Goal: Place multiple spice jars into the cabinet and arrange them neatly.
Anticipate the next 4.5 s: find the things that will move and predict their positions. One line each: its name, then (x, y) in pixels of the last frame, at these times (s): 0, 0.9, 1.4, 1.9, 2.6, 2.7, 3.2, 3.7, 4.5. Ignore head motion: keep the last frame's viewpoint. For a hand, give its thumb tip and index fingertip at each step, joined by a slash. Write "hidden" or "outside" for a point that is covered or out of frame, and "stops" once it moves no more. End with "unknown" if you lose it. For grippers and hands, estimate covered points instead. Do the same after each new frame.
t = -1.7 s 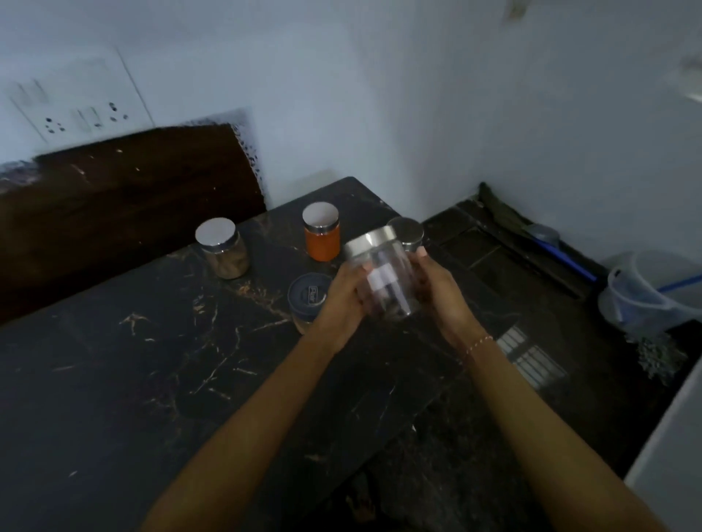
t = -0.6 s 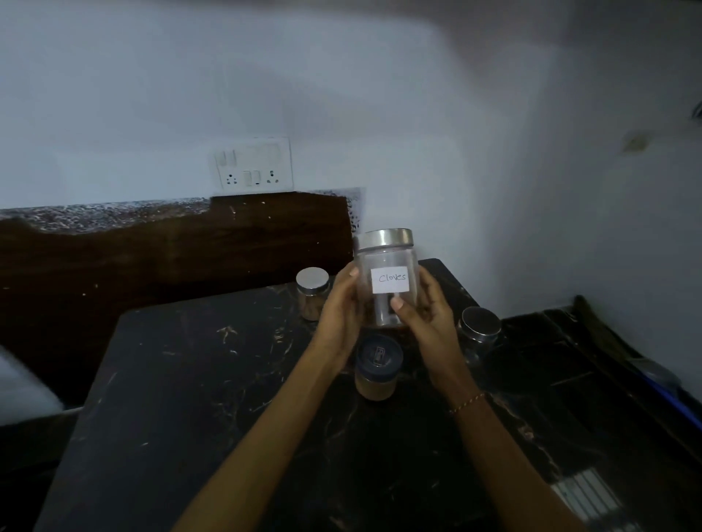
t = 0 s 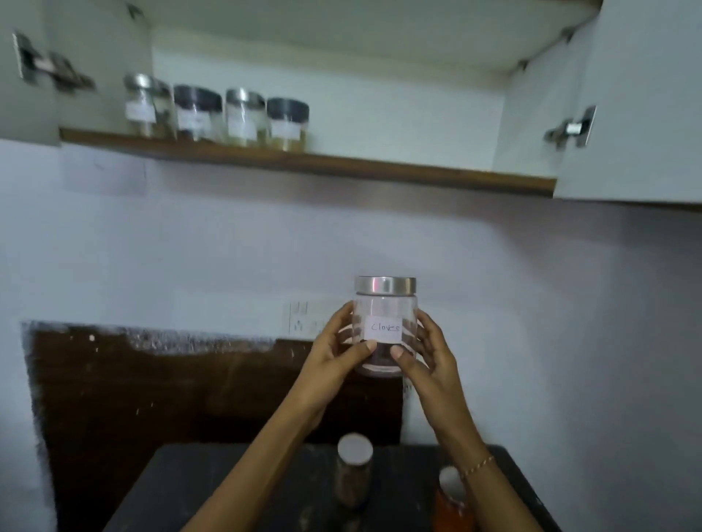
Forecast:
cloves jar with steel lid: (385, 326) (332, 124) stops
coriander powder jar with grey lid: outside outside outside outside outside outside outside (397, 521) (347, 445)
left hand: (374, 340)/(362, 299) (325, 135)/(318, 122) (318, 143)/(322, 135) (304, 123)/(309, 125) (333, 414)/(333, 388) (348, 473)/(349, 442) outside (389, 486)/(398, 484) (319, 432)/(346, 434)
right hand: (389, 345)/(410, 307) (331, 135)/(347, 112) (338, 145)/(336, 129) (356, 132)/(364, 110) (354, 389)/(363, 365) (368, 446)/(380, 419) outside (399, 521)/(412, 493) (338, 465)/(373, 419)

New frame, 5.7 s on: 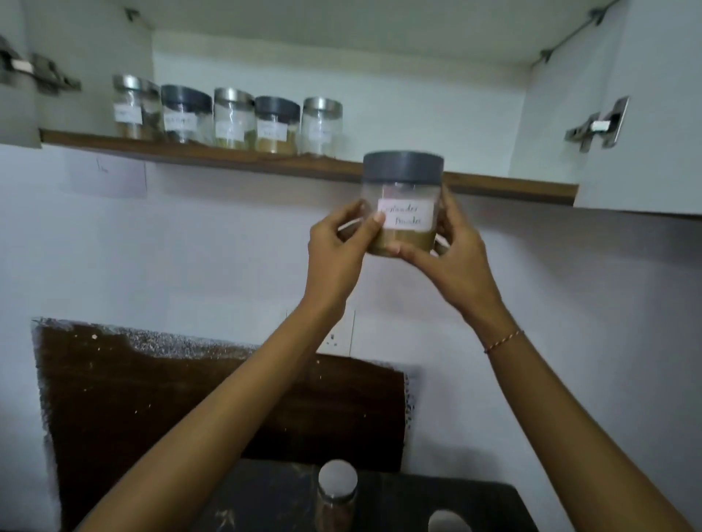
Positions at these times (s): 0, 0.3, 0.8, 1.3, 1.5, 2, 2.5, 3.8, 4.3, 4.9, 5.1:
coriander powder jar with grey lid: (401, 204) (396, 110) (366, 134) (359, 133) stops
cinnamon jar with steel lid: (336, 496) (336, 496) (336, 496) (336, 496) (336, 496) (336, 496) (336, 497) (361, 444) (367, 409) (378, 276) (401, 178)
left hand: (376, 215)/(363, 199) (379, 120)/(368, 121) (338, 146)/(351, 140) (332, 127)/(338, 131) (333, 154)/(341, 124) (324, 448)/(311, 420) (339, 531)/(320, 469) (368, 460)/(346, 443) (355, 434)/(349, 407) (367, 295)/(354, 264) (383, 202)/(375, 171)
right hand: (389, 245)/(431, 181) (385, 139)/(418, 94) (376, 154)/(378, 139) (401, 131)/(397, 123) (423, 122)/(416, 104) (349, 447)/(356, 429) (337, 518)/(355, 474) (356, 468)/(381, 433) (367, 437)/(380, 408) (389, 298)/(393, 269) (409, 206)/(420, 173)

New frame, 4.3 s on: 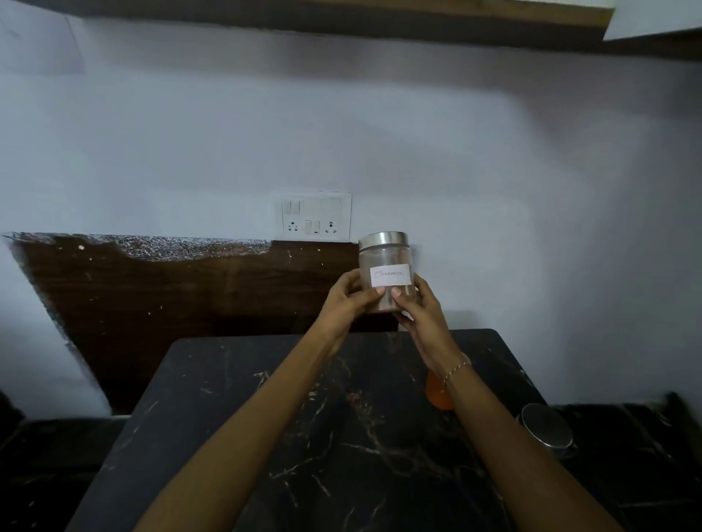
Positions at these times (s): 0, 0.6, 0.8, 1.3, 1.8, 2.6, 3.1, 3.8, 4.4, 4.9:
cinnamon jar with steel lid: (386, 272) (399, 128) outside outside outside outside stops
black pepper jar with steel lid: (545, 432) (545, 432) (545, 432) (545, 432) (545, 432) (545, 432) (545, 432) (546, 438) (517, 400) (485, 304)
left hand: (381, 291)/(370, 272) (391, 153)/(370, 122) (413, 26)/outside outside outside outside (453, 211)/(443, 176) (551, 458)/(517, 399) (519, 391)/(490, 370) (488, 316)/(462, 296)
right hand: (392, 292)/(399, 270) (415, 152)/(415, 122) (443, 30)/outside outside outside outside (452, 200)/(475, 172) (535, 453)/(567, 422) (527, 394)/(527, 378) (467, 329)/(511, 286)

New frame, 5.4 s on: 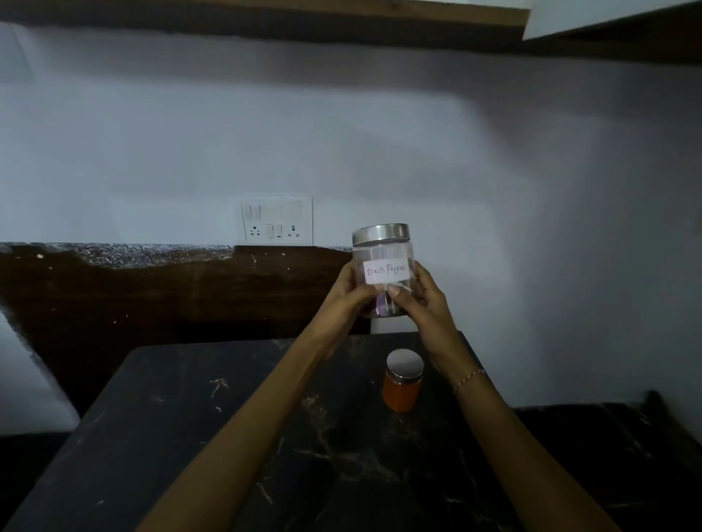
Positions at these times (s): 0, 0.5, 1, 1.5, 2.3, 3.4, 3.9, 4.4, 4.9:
black pepper jar with steel lid: (384, 271) (383, 207) outside outside outside stops
red chilli powder jar with steel lid: (403, 380) (403, 380) hidden hidden hidden (390, 377) (364, 369) (344, 298) (318, 247)
left hand: (379, 286)/(370, 260) (376, 228)/(363, 196) outside outside outside (397, 358)/(381, 340) (377, 383)/(359, 324) (336, 281)/(320, 260) (303, 239)/(321, 239)
right hand: (390, 284)/(402, 256) (390, 224)/(401, 194) outside outside outside (397, 356)/(396, 357) (378, 344)/(380, 344) (331, 311)/(354, 289) (310, 266)/(344, 236)

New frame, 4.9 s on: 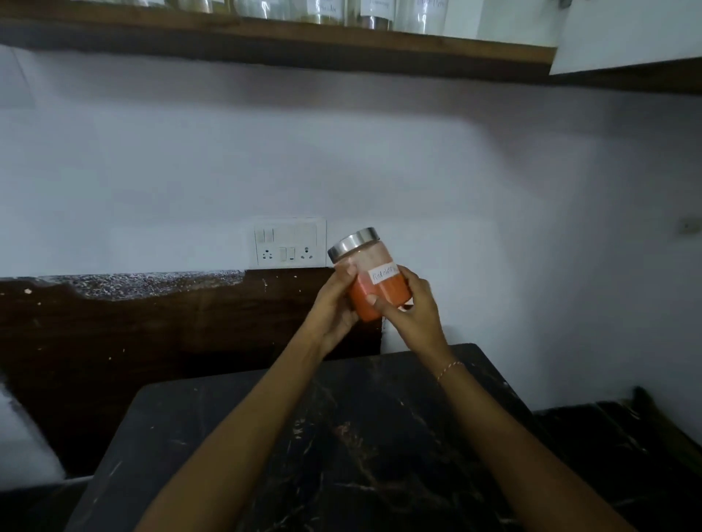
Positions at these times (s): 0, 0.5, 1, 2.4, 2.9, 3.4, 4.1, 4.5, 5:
red chilli powder jar with steel lid: (370, 274) (396, 249) (414, 156) (469, 17) stops
left hand: (363, 267)/(369, 265) (388, 266)/(378, 251) (411, 169)/(398, 155) (466, 15)/(456, 19) (392, 1)/outside outside outside outside outside
right hand: (368, 294)/(393, 261) (393, 273)/(426, 238) (428, 169)/(445, 139) (473, 29)/(485, 11) outside outside outside outside outside

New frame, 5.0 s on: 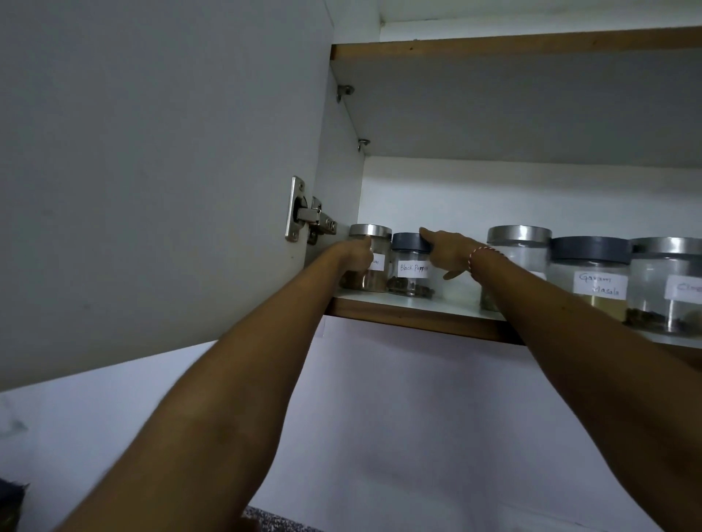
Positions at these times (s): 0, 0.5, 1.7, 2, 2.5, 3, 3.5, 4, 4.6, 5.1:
cloves jar with steel lid: (666, 285) (666, 285) (666, 285) (666, 285) (666, 285) (666, 285) (666, 285) (666, 285) (631, 286) (579, 283)
coriander powder jar with grey lid: outside outside outside outside outside outside outside outside outside (649, 292)
fennel jar with steel lid: (518, 261) (518, 261) (518, 261) (516, 271) (475, 270) (467, 269) stops
garam masala jar with grey lid: (589, 277) (589, 277) (589, 277) (586, 281) (531, 278) (516, 278) (518, 272) stops
left hand: (358, 260)/(365, 251) (365, 267)/(369, 251) (490, 270)/(500, 223) (492, 270)/(510, 225) (462, 281)/(474, 247) (449, 274)/(464, 249) (461, 271)/(476, 241) (617, 270)/(637, 224) (617, 272)/(630, 235) (566, 271)/(577, 238)
right hand: (435, 259)/(421, 236) (434, 260)/(419, 226) (598, 224)/(580, 200) (629, 260)/(607, 238) (567, 263)/(548, 239) (547, 265)/(527, 255) (575, 266)/(548, 227) outside outside (686, 280)/(662, 263)

